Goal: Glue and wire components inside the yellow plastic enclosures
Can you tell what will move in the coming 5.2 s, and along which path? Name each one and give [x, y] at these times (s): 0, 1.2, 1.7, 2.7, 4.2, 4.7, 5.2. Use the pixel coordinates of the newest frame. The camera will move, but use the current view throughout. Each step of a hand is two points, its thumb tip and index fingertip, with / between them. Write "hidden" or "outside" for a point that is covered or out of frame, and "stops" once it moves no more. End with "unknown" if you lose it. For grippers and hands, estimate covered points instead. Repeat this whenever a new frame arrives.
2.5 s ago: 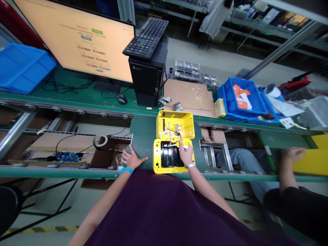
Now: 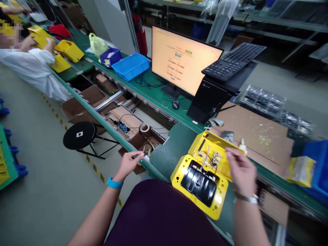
thin black adhesive strip: [136, 156] [150, 169] [163, 153] [159, 156] [171, 152] [194, 161] [218, 171]
left hand: [144, 155]/[144, 154] [159, 175]/[156, 165] [156, 168]/[157, 173] [153, 167]/[154, 170] [135, 156]/[129, 157] unknown
right hand: [216, 158]/[214, 155] [159, 172]/[163, 155] [162, 170]/[163, 156] [156, 168]/[157, 159] [166, 163]/[172, 154] unknown

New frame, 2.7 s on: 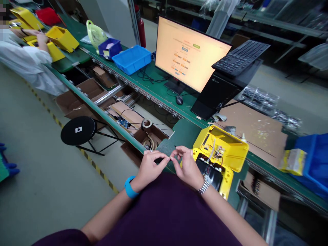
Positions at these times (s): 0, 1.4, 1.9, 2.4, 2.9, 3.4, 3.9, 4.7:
thin black adhesive strip: [176, 147] [186, 143] [209, 152] [231, 160] [253, 169] [249, 171] [248, 162] hidden
left hand: [169, 157]/[169, 161] [141, 150]/[136, 152] unknown
right hand: [173, 158]/[175, 149] [182, 154]/[187, 145] unknown

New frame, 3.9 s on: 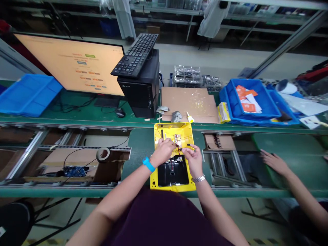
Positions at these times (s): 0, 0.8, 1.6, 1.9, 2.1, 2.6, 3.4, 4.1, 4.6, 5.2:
left hand: [172, 150]/[176, 150] [177, 146]/[179, 147] [176, 147]/[181, 144] [175, 148]/[179, 146] [173, 149]/[177, 147] [173, 152]/[177, 149] [174, 151]/[181, 147] [161, 151]/[162, 150] [156, 155]/[155, 153] [159, 154]/[160, 154]
right hand: [183, 149]/[191, 146] [180, 148]/[186, 146] [188, 143]/[196, 137] [188, 143]/[189, 137] [185, 143]/[191, 138] [185, 143]/[189, 138] [186, 144]/[190, 140] [184, 142]/[191, 139] [160, 145]/[160, 145] [162, 140]/[162, 140]

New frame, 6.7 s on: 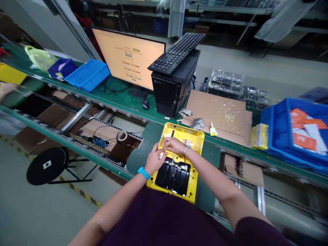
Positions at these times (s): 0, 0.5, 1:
left hand: [166, 153]/[166, 152] [166, 153]/[166, 152] [166, 155]/[163, 141]
right hand: [165, 149]/[164, 150] [163, 148]/[165, 143] [196, 160]/[201, 156]

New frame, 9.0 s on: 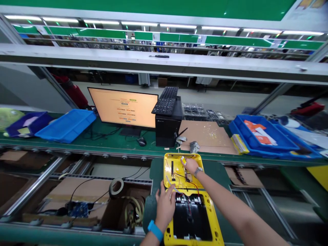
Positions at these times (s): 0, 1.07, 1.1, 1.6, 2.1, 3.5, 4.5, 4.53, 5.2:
small yellow-labelled glue bottle: [183, 161] [181, 161] [181, 161] [196, 174] [222, 197] [219, 207] [204, 205] [204, 205] [201, 205]
right hand: [180, 160]/[184, 161] [178, 159]/[182, 161] [178, 159]/[182, 161] [176, 163]/[178, 163] [215, 191]/[208, 192] [213, 200]/[208, 200] [199, 199]/[193, 199] [198, 199]/[193, 198] [196, 199]/[191, 198]

